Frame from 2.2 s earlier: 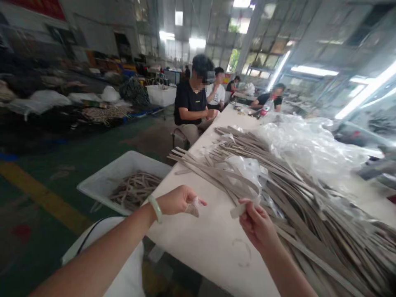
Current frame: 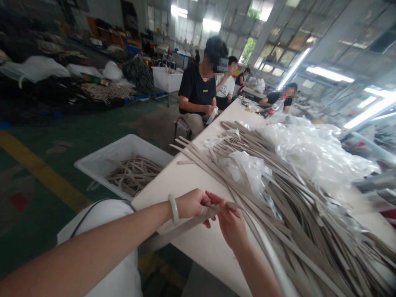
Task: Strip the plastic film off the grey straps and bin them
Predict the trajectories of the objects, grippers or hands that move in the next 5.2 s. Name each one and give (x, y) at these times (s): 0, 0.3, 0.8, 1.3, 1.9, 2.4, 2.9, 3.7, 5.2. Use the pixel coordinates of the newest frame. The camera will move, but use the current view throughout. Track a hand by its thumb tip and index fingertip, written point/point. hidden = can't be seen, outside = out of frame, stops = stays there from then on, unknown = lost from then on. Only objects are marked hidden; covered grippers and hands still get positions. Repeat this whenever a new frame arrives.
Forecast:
grey strap: (228, 206) (227, 202) (231, 208) (228, 213) (241, 212) (213, 187) (251, 206) (232, 204) hidden
clear plastic sleeve: (173, 234) (185, 231) (200, 222) (205, 220) (232, 215) (207, 193) (251, 206) (232, 204) hidden
left hand: (220, 215)/(215, 219) (224, 214)/(219, 218) (224, 220)/(215, 223) (229, 217)/(220, 223) (202, 242)/(202, 249) (213, 187)/(213, 199) (236, 211)/(236, 209) (194, 213)/(191, 216) (169, 144)/(167, 141)
right hand: (229, 195)/(220, 190) (250, 195)/(237, 191) (288, 185)/(268, 180) (256, 197)/(237, 190) (313, 191)/(308, 210) (194, 244)/(183, 229) (241, 192)/(232, 189) (264, 180)/(255, 189) (229, 200)/(230, 200)

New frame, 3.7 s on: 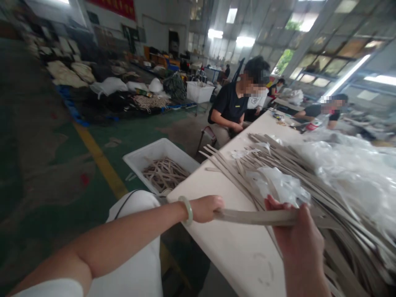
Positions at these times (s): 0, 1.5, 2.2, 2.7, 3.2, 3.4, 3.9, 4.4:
grey strap: hidden (260, 211) (283, 235) (275, 223) (251, 239) (251, 227) (237, 236) (279, 249)
left hand: (222, 219)/(219, 221) (201, 152)/(199, 148) (227, 182)/(228, 181) (247, 226)/(247, 233) (213, 183)/(209, 177) (207, 165)/(206, 162) (230, 177)/(233, 177) (224, 190)/(224, 182)
right hand: (303, 200)/(291, 208) (256, 215)/(257, 216) (333, 285)/(328, 286) (306, 266)/(301, 232) (248, 242)/(249, 248) (250, 230)/(250, 238) (234, 241)/(235, 243) (294, 262)/(286, 256)

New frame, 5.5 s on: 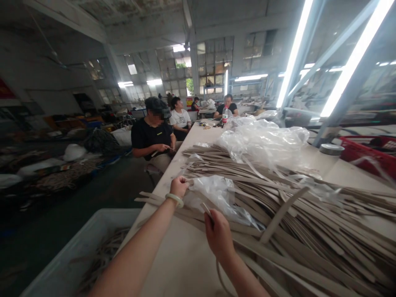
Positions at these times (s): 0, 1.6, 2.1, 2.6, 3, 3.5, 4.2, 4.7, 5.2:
grey strap: (223, 280) outside (223, 275) (229, 283) outside outside outside outside outside
bunch of clear plastic sleeves: (213, 195) (207, 211) (232, 204) (232, 204) (222, 213) stops
clear plastic sleeve: (191, 185) (133, 247) (144, 251) (156, 255) (165, 259) (154, 283) outside outside outside
left hand: (193, 182)/(189, 184) (114, 248)/(112, 244) unknown
right hand: (207, 214)/(205, 220) outside (202, 206)/(204, 204) (211, 205)/(209, 207) (186, 237)/(185, 242) (181, 267)/(186, 280) (178, 277)/(190, 293) (178, 280)/outside (176, 290)/outside

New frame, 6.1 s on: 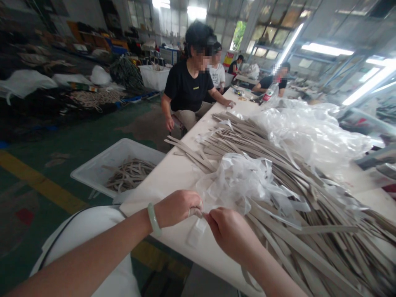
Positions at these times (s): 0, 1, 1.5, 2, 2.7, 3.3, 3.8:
grey strap: (249, 279) (225, 232) (217, 232) (200, 229) (205, 232) (208, 207) (198, 160)
clear plastic sleeve: (139, 196) (132, 188) (109, 174) (141, 187) (151, 194) (189, 205) (187, 157)
left hand: (203, 213)/(201, 214) (191, 204)/(190, 207) (187, 213)/(185, 215) (189, 216)/(190, 220) (203, 222)/(199, 224) (160, 207)/(156, 198) (182, 164)/(182, 178)
right hand: (208, 215)/(214, 229) (216, 233)/(222, 237) (214, 233)/(217, 241) (210, 236)/(218, 250) (215, 251)/(221, 267) (265, 241)/(262, 248) (170, 217)/(173, 226)

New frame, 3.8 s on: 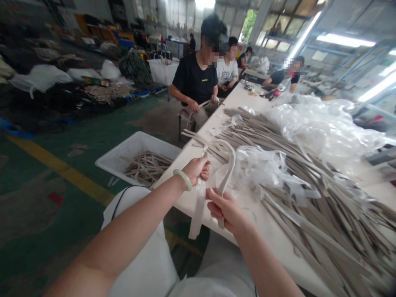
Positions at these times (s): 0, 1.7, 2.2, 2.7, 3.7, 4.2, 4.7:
grey strap: (226, 147) (191, 189) (159, 147) hidden hidden hidden hidden
bunch of clear plastic sleeves: (263, 171) (263, 171) (263, 171) (263, 171) (273, 168) (267, 168) (292, 176)
clear plastic sleeve: (217, 144) (191, 189) (159, 147) hidden hidden hidden hidden
left hand: (209, 151)/(210, 163) (189, 143)/(184, 148) (131, 129)/(135, 131) (141, 136)/(149, 129) unknown
right hand: (206, 191)/(206, 199) (193, 218)/(196, 237) (183, 167)/(181, 174) (205, 171)/(211, 158) (244, 167)/(242, 161) (252, 165)/(252, 160) (257, 179)/(257, 168)

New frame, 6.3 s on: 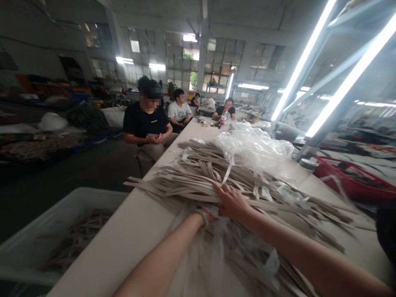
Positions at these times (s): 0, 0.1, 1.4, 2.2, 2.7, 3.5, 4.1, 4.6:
grey strap: hidden hidden (238, 226) (169, 235) (172, 265) (220, 252) (198, 232) (163, 238)
bunch of clear plastic sleeves: hidden (224, 236) (194, 246) stops
clear plastic sleeve: hidden hidden (129, 267) (142, 262) (134, 264) (123, 276) outside outside
pile of grey straps: (238, 186) (241, 186) (207, 199) stops
right hand: (221, 207)/(216, 182) (221, 209)/(216, 184) (247, 229)/(252, 235) (150, 256)/(154, 262) (169, 272)/outside (176, 248)/(171, 248) (148, 262)/(147, 267) (149, 234)/(137, 236)

